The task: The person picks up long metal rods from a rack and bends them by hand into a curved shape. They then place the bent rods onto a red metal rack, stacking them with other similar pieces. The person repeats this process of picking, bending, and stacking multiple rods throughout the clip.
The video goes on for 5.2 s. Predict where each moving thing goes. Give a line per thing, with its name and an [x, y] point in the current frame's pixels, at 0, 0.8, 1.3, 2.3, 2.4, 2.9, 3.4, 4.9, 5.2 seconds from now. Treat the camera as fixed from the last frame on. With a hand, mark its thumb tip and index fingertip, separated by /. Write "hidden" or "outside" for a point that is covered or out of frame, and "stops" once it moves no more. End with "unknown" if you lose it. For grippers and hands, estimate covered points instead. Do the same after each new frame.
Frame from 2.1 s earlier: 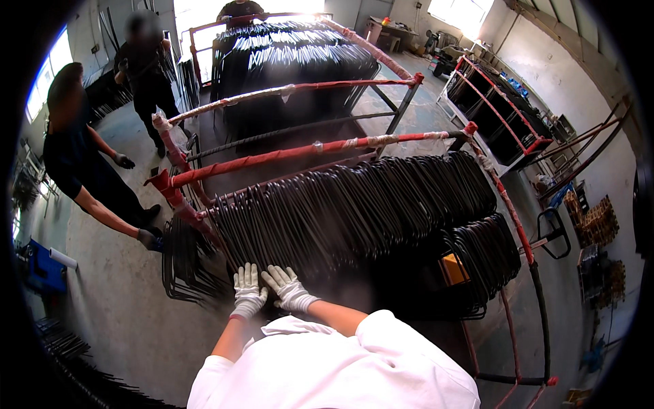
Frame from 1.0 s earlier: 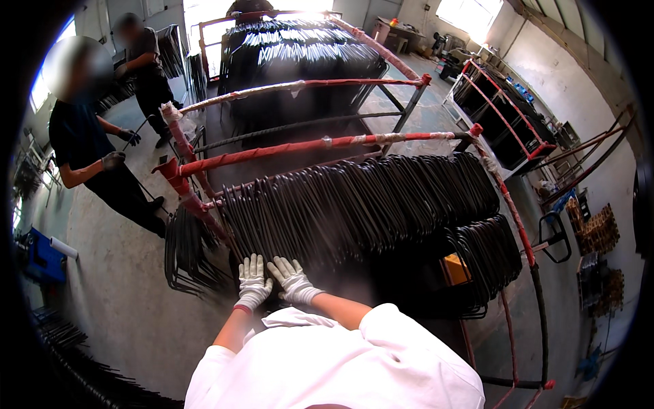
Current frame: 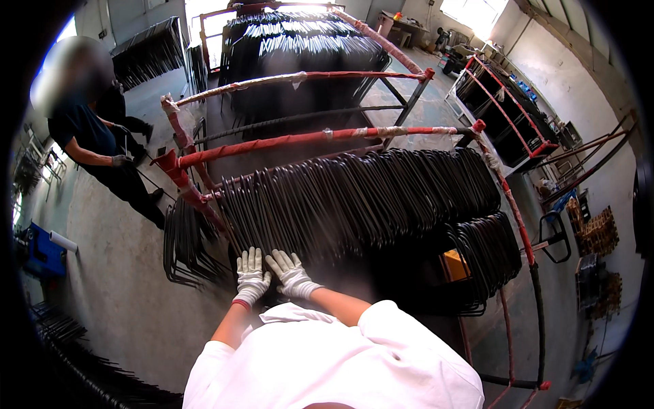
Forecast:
right hand: [279, 288]/[269, 256] [280, 289]/[270, 257] [282, 286]/[268, 255] [276, 142]/[280, 143] [280, 139]/[281, 140] [264, 216]/[264, 206] [285, 289]/[268, 261] [282, 284]/[264, 257] [279, 274]/[263, 250]

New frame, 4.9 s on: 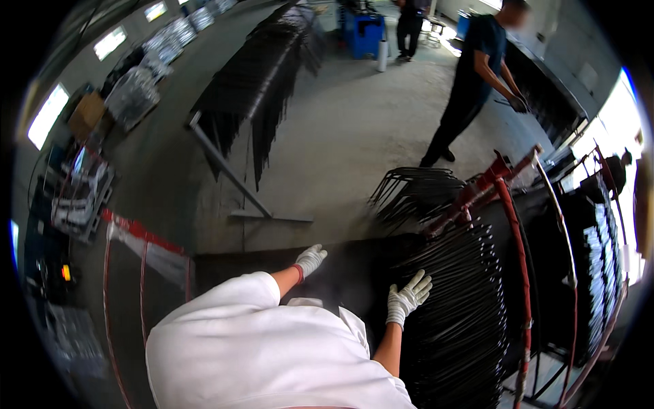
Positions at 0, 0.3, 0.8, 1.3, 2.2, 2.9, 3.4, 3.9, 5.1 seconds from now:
left hand: [326, 251]/[321, 245] [291, 259]/[287, 257] [220, 322]/[224, 325] [192, 295]/[196, 294] [179, 296]/[183, 299] [182, 277]/[186, 280] [195, 266]/[198, 270] [177, 243]/[179, 247] [172, 161]/[172, 164]
right hand: [396, 287]/[425, 272] [406, 285]/[431, 271] [318, 297]/[326, 289] [274, 246]/[281, 242] [193, 204]/[199, 201] [177, 172]/[183, 171] [189, 173]/[194, 174] [170, 151]/[174, 151] [172, 69]/[176, 66]

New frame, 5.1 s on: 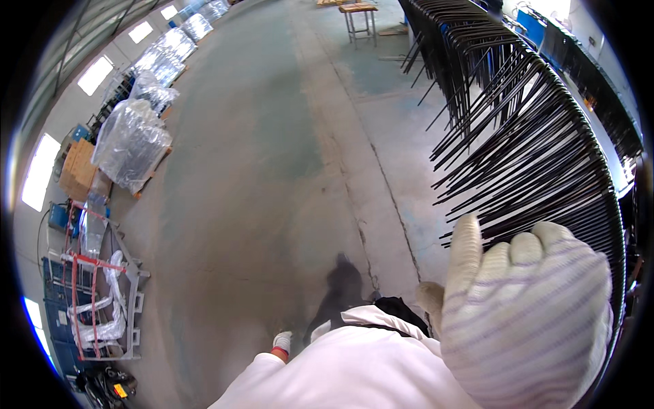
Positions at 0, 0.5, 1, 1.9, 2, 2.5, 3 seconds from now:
left hand: [290, 329]/[290, 332] [270, 257]/[273, 259] [289, 180]/[290, 182] [291, 163]/[288, 165] [287, 148]/[286, 153] [310, 65]/[311, 68] [324, 11]/[333, 11]
right hand: [445, 284]/[486, 265] [388, 107]/[392, 105] [395, 134]/[392, 139] [362, 61]/[362, 65] [359, 45]/[359, 49] [354, 21]/[353, 23] [357, 6]/[353, 12]

